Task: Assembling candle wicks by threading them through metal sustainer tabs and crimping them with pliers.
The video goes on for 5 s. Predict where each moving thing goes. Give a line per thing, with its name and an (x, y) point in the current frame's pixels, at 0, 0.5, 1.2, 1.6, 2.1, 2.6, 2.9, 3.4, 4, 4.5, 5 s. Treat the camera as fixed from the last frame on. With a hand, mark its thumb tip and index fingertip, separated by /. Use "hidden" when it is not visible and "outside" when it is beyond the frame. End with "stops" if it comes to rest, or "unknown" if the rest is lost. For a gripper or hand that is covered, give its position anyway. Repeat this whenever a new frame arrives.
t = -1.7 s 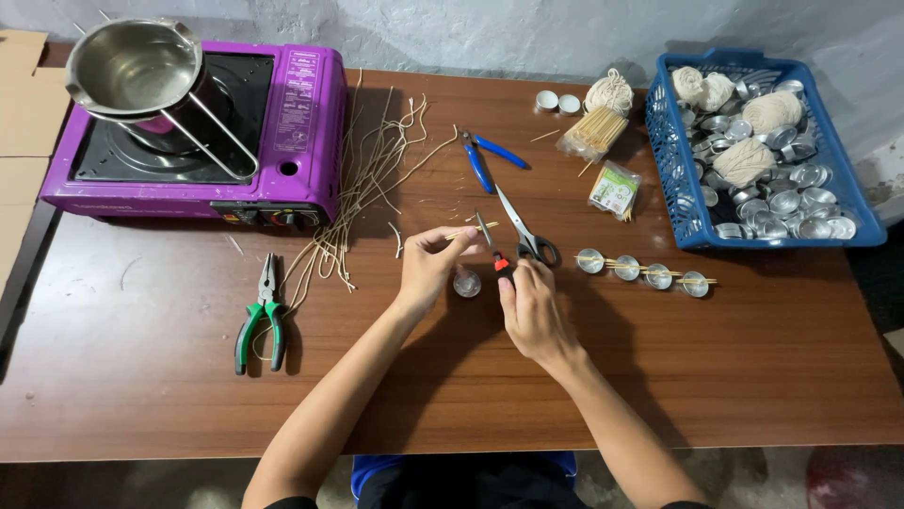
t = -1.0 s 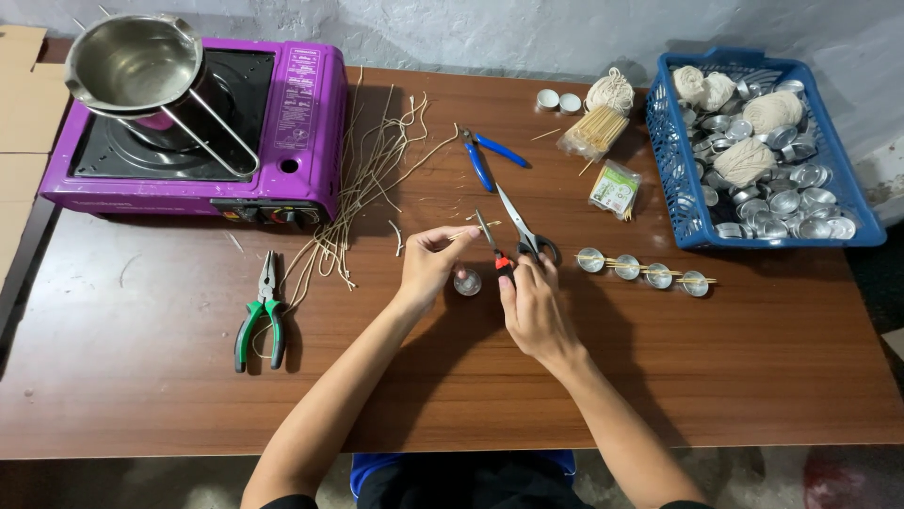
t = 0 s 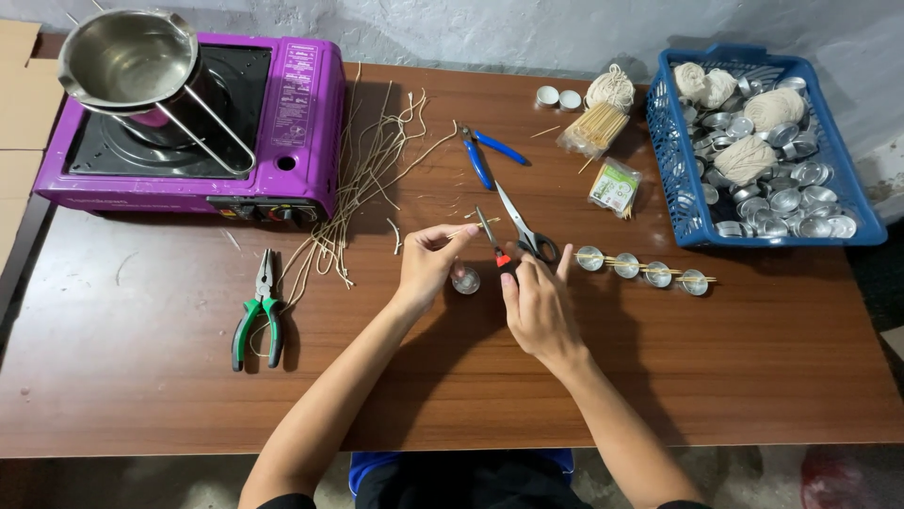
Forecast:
red and black pliers: (501, 259) (502, 259) (503, 258) (502, 259) (502, 259) (545, 223) (554, 192) (551, 180) stops
small wooden stick: (480, 225) (478, 225) (479, 226) (478, 227) (475, 229) (424, 214) (436, 221) (442, 226) (482, 261) (492, 268) (486, 271)
short white wick piece: (394, 229) (394, 229) (394, 229) (394, 229) (394, 229) hidden hidden hidden hidden hidden (414, 198)
left hand: (476, 230)/(476, 225) (474, 230)/(475, 231) (477, 232)/(475, 230) (476, 230)/(476, 231) (475, 231)/(475, 232) (437, 214)/(436, 218) (445, 218)/(448, 212) (454, 232)/(453, 218) (486, 262)/(486, 250) (397, 237)/(378, 235) (408, 207)/(404, 198)
right hand: (502, 275)/(510, 279) (501, 277)/(510, 281) (500, 277)/(512, 280) (500, 277)/(512, 282) (504, 277)/(512, 276) (543, 239)/(555, 247) (547, 208)/(563, 210) (537, 198)/(566, 182) (490, 261)/(488, 251) (500, 264)/(501, 264) (537, 265)/(546, 248)

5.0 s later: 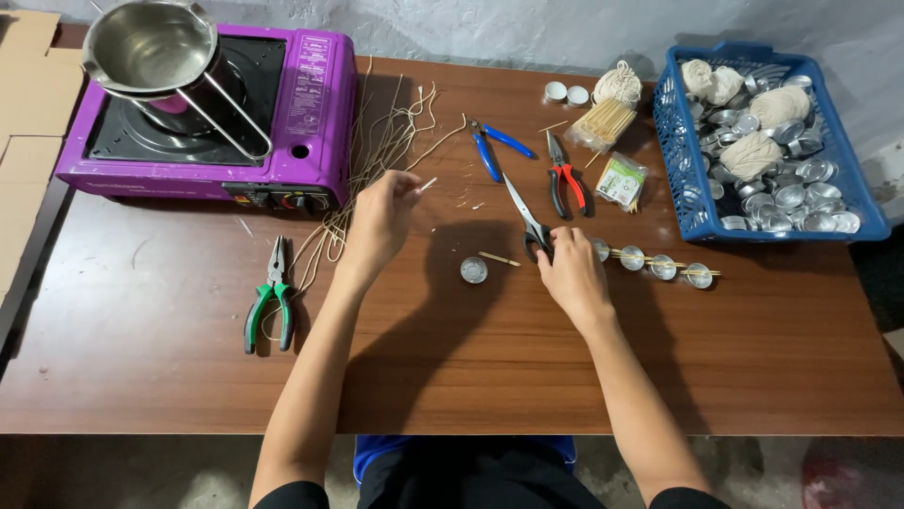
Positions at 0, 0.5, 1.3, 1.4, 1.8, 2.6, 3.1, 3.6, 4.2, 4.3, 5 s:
black-handled scissors: (531, 225) (531, 230) (516, 244) (515, 249) (501, 254) (501, 256) (501, 256) (497, 257) (497, 254) (498, 253) (527, 250)
short white wick piece: (425, 185) (467, 199) (483, 207) (485, 209) (493, 222) (495, 228) (491, 227) (488, 223) (487, 222) (488, 222) hidden
left hand: (419, 194)/(416, 185) (460, 204)/(461, 201) (475, 211)/(475, 208) (477, 214)/(478, 211) (486, 223)/(484, 222) (483, 232)/(480, 231) (484, 229)/(478, 227) (484, 230)/(476, 229) (486, 226)/(481, 225) (487, 227)/(482, 225) (409, 228)/(405, 225)
right hand: (544, 255)/(553, 238) (535, 255)/(541, 234) (502, 282)/(503, 262) (511, 267)/(497, 268) (487, 275)/(487, 276) (482, 284)/(489, 283) (481, 283)/(487, 283) (479, 282)/(487, 286) (486, 285)/(500, 286) (488, 283)/(504, 287) (539, 269)/(531, 265)

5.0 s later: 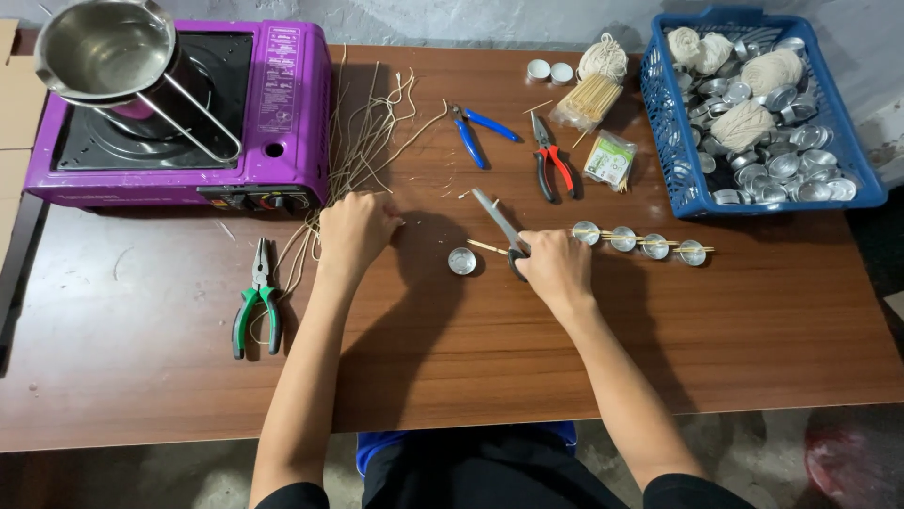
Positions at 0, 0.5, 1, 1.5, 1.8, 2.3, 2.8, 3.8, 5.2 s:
black-handled scissors: (511, 236) (519, 227) (523, 214) (521, 206) stops
small wooden stick: (487, 246) (487, 246) (487, 246) (482, 248) (479, 239) (498, 212) (489, 221) (474, 220) (483, 220)
left hand: (393, 220)/(389, 218) (396, 221)/(390, 218) (406, 222)/(399, 217) (436, 229)/(433, 222) (440, 217)/(439, 210) (440, 215)/(441, 207) (443, 219)/(445, 208) (466, 208)/(465, 201) (468, 218)/(472, 210)
right hand: (528, 254)/(521, 250) (531, 249)/(531, 230) (532, 238)/(534, 225) (497, 250)/(498, 238) (491, 242)/(494, 241) (505, 216)/(505, 213) (496, 224)/(496, 219) (481, 233)/(478, 225) (480, 233)/(479, 228)

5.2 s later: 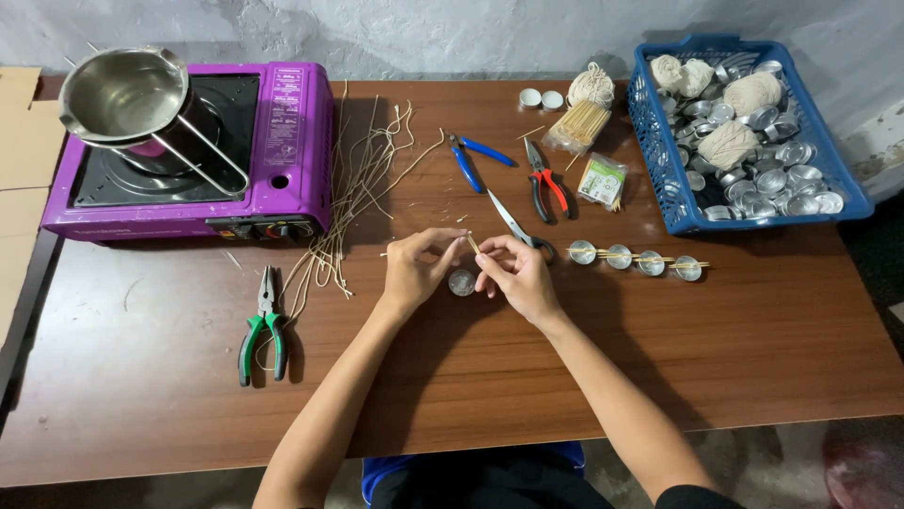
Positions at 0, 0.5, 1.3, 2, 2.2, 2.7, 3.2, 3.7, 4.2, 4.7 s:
short white wick piece: (466, 233) (469, 234) (471, 243) hidden hidden hidden hidden hidden hidden (471, 251)
left hand: (466, 243)/(469, 235) (466, 242)/(470, 239) (471, 246)/(474, 234) (473, 250)/(478, 243) (474, 253)/(477, 248) (480, 261)/(480, 257) (475, 255)/(473, 251) (472, 251)/(467, 252) (472, 250)/(472, 246) (464, 242)/(466, 225)

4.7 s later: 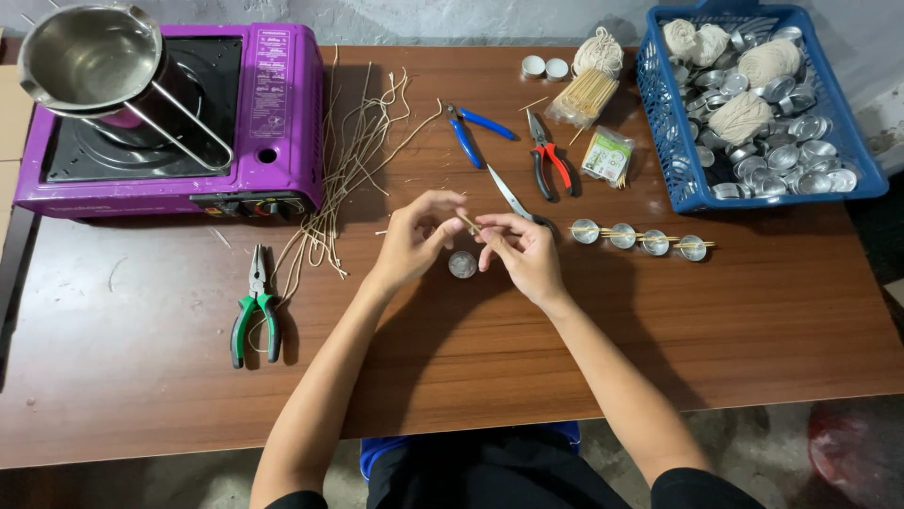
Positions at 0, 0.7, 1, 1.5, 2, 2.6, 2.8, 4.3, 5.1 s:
small wooden stick: (470, 223) (479, 225) (477, 225) (476, 226) (477, 226) (476, 226) (475, 226) (467, 251) (466, 261)
short white wick piece: (472, 230) (478, 228) (477, 229) (477, 229) hidden hidden hidden (460, 251) (464, 262)
left hand: (465, 220)/(467, 202) (469, 226)/(475, 222) (469, 225)/(473, 224) (469, 223)/(473, 224) (472, 223)/(477, 223) (472, 224)/(476, 224) (473, 222)/(473, 223) (449, 258)/(450, 248) (447, 271)/(448, 258)
right hand: (483, 231)/(478, 222) (487, 225)/(483, 221) (485, 225)/(478, 223) (490, 224)/(477, 219) (481, 229)/(479, 225) (484, 224)/(478, 227) (482, 224)/(476, 225) (482, 250)/(478, 248) (484, 261)/(478, 260)

